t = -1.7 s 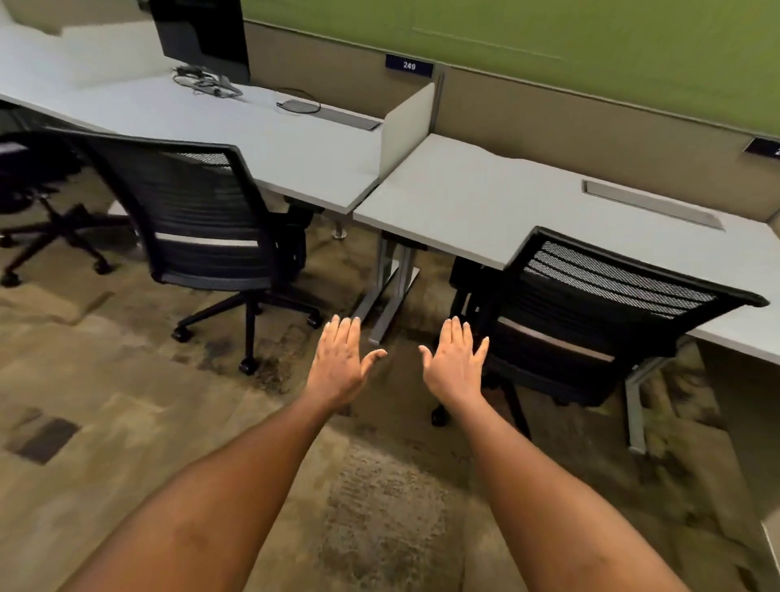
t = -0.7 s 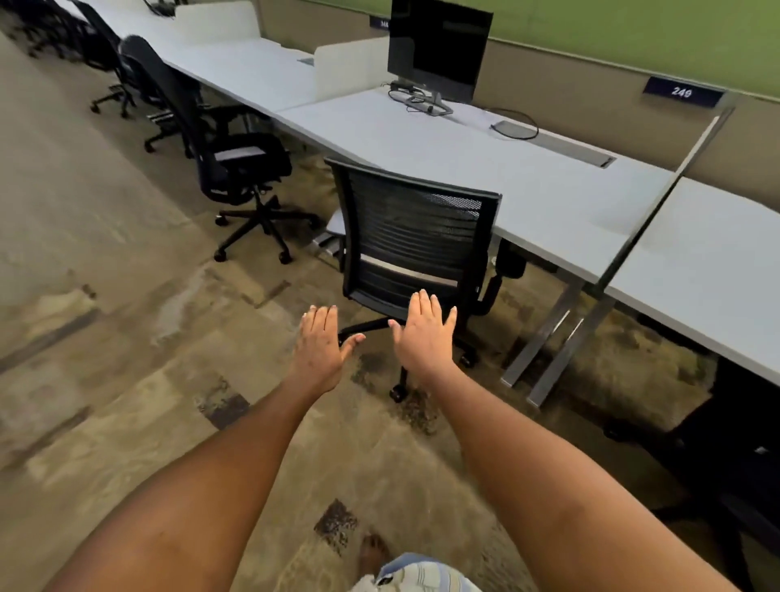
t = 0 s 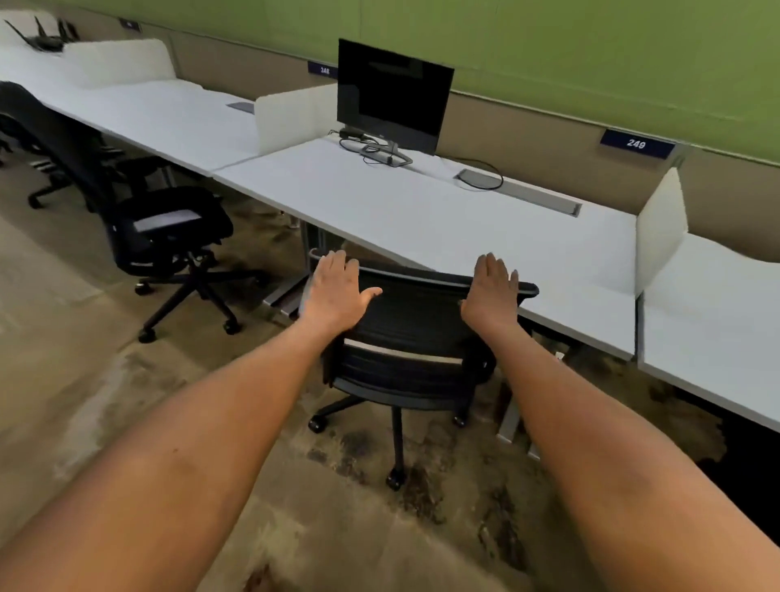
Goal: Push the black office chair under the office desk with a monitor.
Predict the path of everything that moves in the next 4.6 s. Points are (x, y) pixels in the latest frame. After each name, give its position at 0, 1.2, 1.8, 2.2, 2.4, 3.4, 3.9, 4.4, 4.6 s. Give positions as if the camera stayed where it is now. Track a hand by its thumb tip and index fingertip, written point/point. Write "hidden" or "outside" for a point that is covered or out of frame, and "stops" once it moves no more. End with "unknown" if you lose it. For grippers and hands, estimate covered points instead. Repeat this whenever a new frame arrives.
black mesh office chair: (405, 342) (375, 372) (355, 362) (344, 328) (348, 323) (356, 298) (362, 294) stops
left hand: (377, 290)/(350, 265) (314, 309)/(281, 296) (290, 273)/(266, 274) (274, 235)/(255, 236) (277, 226)/(259, 225) (289, 191)/(292, 192) (299, 204)/(294, 197) (294, 210)/(293, 180) (261, 223)/(259, 195)
right hand: (462, 304)/(484, 258) (398, 323)/(390, 299) (369, 305)/(367, 286) (340, 268)/(343, 252) (342, 256)/(348, 240) (352, 224)/(356, 218) (357, 225)/(360, 215) (326, 228)/(358, 205) (298, 233)/(330, 216)

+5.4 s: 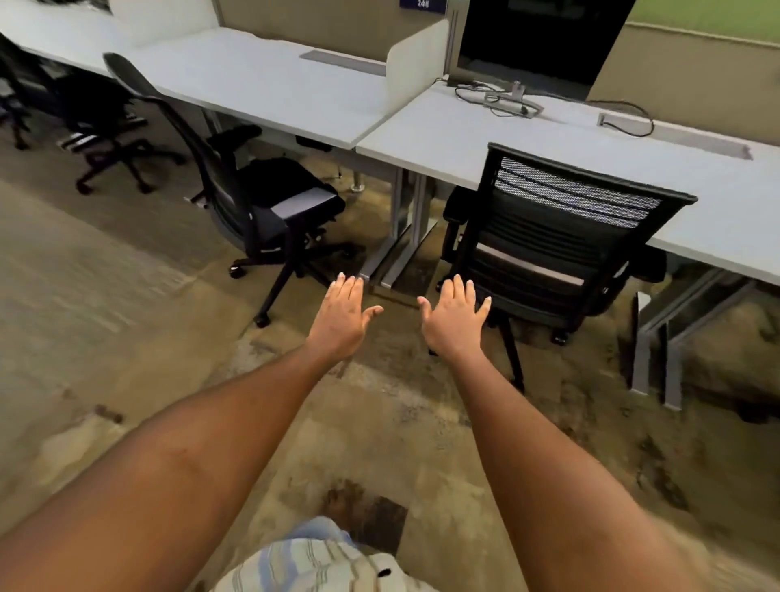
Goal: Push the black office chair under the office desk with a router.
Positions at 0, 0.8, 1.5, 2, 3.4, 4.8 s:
black mesh office chair: (256, 207) (256, 207) (256, 207) (256, 207) (237, 200) (214, 190)
left hand: (378, 307)/(356, 280) (58, 267)/(42, 249) (45, 173)/(33, 164) (70, 110)/(53, 81) (105, 83)/(108, 75) (74, 66)/(71, 62)
right hand: (423, 298)/(449, 280) (88, 249)/(133, 232) (38, 117)/(73, 102) (87, 92)/(107, 66) (126, 101)/(131, 98) (104, 82)/(118, 71)

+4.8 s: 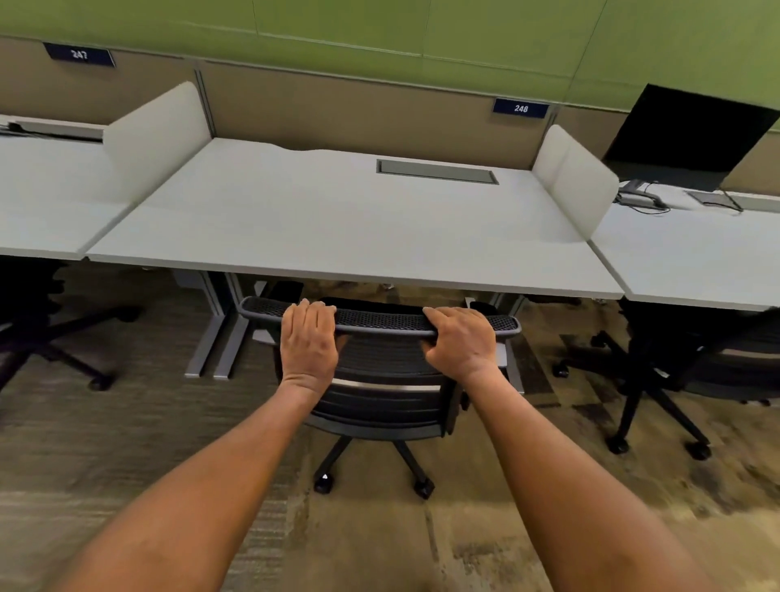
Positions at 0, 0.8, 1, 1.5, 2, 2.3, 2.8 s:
black mesh office chair: (380, 381) (355, 354) (349, 348) (353, 334) (355, 328) stops
left hand: (330, 321)/(327, 316) (291, 293)/(301, 279) (287, 289)/(295, 270) (302, 268)/(303, 251) (307, 260)/(305, 243) (302, 264)/(306, 243) (320, 259)/(310, 239)
right hand: (423, 338)/(427, 309) (388, 291)/(394, 280) (380, 282)/(388, 273) (399, 257)/(391, 256) (400, 252)/(392, 252) (397, 249)/(389, 247) (400, 252)/(393, 254)

